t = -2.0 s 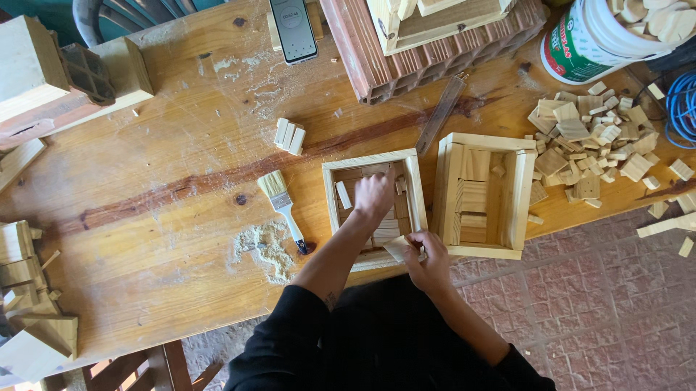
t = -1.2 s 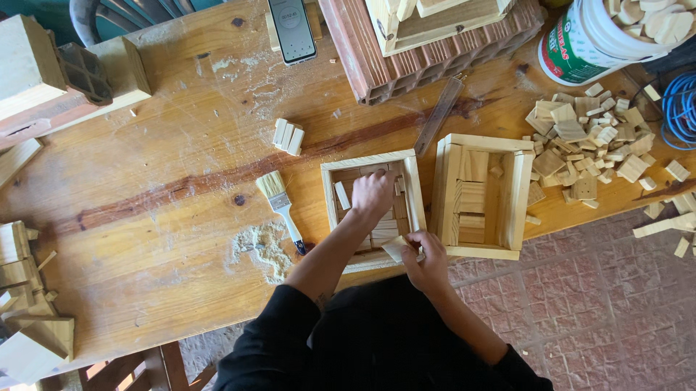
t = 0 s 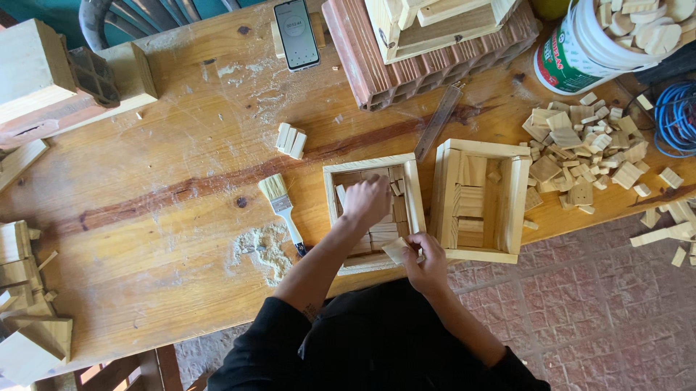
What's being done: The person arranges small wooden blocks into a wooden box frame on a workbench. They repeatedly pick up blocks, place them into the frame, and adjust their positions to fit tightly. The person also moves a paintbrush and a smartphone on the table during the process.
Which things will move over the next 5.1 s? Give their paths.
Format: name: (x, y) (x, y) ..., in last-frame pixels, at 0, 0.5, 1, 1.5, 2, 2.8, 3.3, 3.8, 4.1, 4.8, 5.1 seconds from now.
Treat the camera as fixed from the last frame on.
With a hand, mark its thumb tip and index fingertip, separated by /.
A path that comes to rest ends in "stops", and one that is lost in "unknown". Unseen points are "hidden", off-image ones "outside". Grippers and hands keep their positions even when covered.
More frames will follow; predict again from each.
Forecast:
flat square wooden block: (396, 251) (396, 251) (398, 249) (397, 250) (393, 230) hidden hidden hidden hidden hidden hidden
bunch of small wooden blocks: (291, 140) (291, 140) (291, 140) (291, 140) (291, 140) (291, 140) (291, 140) (295, 142) (293, 146) (262, 198) (267, 237)
small rectangular wooden block: hidden hidden hidden hidden hidden hidden hidden hidden hidden (283, 163) (298, 170)
left hand: (387, 194)/(384, 194) (393, 198)/(384, 197) (371, 219)/(368, 219) (393, 230)/(394, 216) (362, 207)/(357, 210) (335, 235)/(326, 210) (302, 178)/(292, 165) (305, 148)/(301, 131) (308, 158)/(299, 140) (237, 195)/(264, 177) (240, 225)/(266, 213)
right hand: (404, 247)/(406, 244) (404, 247)/(406, 243) (406, 246)/(407, 243) (406, 247)/(406, 243) (402, 234)/(406, 230) (350, 210)/(348, 200) (346, 206)/(353, 204) (342, 192)/(365, 186) (353, 194)/(367, 187) (319, 181)/(328, 178) (304, 161)/(304, 160)

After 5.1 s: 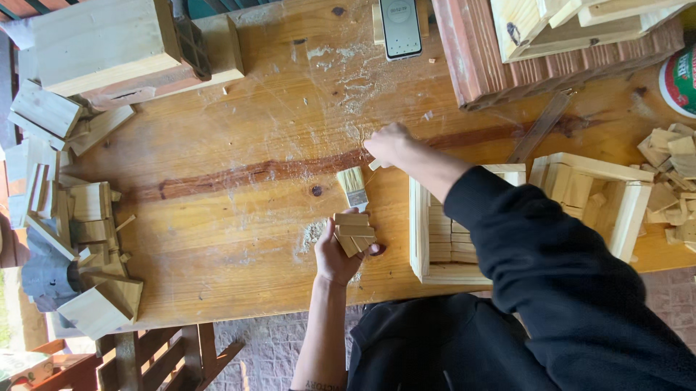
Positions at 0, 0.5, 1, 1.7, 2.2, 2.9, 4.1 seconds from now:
bunch of small wooden blocks: (353, 232) (363, 245) (383, 245) (439, 271) (439, 269) (419, 270) (434, 266)
small rectangular wooden block: (376, 163) (376, 163) (442, 193) (436, 191) stops
left hand: (329, 217)/(355, 208) (342, 227)/(367, 221) (375, 231)/(387, 223) (447, 259)/(450, 248) (453, 254)/(453, 245) (424, 249)/(429, 243) (432, 242)/(440, 243)
right hand: (385, 155)/(385, 154) (379, 175)/(385, 175) (448, 208)/(457, 196) (448, 260)/(443, 242) (450, 196)/(454, 198) (452, 195)/(452, 194) (440, 281)/(435, 254)

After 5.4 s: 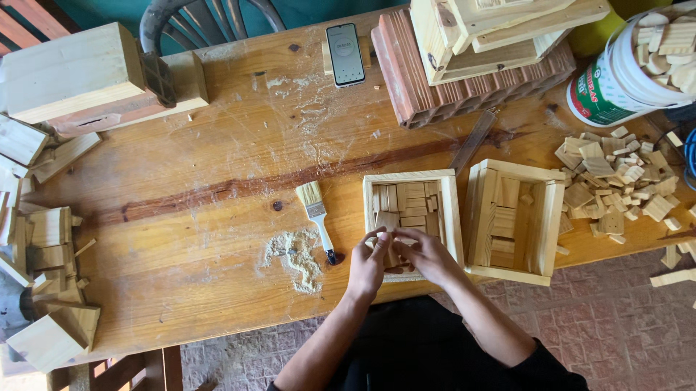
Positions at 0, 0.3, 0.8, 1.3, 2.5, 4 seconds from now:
left hand: (389, 232)/(389, 227) (389, 233)/(388, 222) (381, 234)/(380, 224) (378, 233)/(380, 225) (405, 244)/(409, 229) (408, 251)/(408, 238)
right hand: (395, 246)/(392, 233) (397, 243)/(394, 238) (415, 205)/(425, 192) (401, 226)/(401, 217) (416, 212)/(427, 202) (423, 207)/(432, 204)

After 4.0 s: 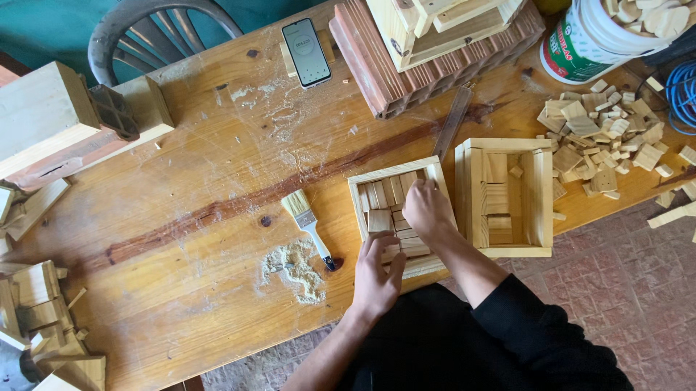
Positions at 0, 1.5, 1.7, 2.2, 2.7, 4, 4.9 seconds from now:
left hand: (402, 255)/(400, 241) (423, 279)/(427, 280) (416, 281)/(420, 281) (406, 288)/(414, 288) (403, 290)/(412, 290) (518, 244)/(504, 259) (555, 198)/(554, 197)
right hand: (412, 200)/(421, 196) (380, 236)/(399, 230) (380, 228)/(397, 225) (385, 227)/(389, 239) (389, 226)/(387, 237) (542, 257)/(567, 274) (589, 157)/(595, 141)

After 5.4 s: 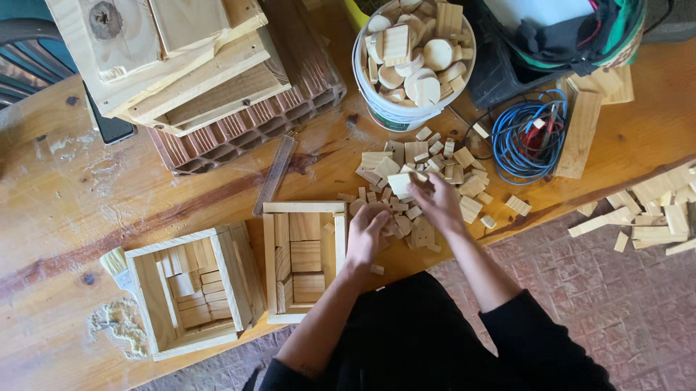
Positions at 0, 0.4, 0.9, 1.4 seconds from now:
light wooden offcut block: (401, 185) (400, 203) (384, 247) (381, 237)
left hand: (387, 214)/(391, 210) (400, 194)/(403, 186) (378, 233)/(387, 229) (372, 227)/(373, 219)
right hand: (405, 186)/(411, 178) (409, 207)/(418, 215) (419, 201)/(406, 200) (392, 210)/(390, 202)

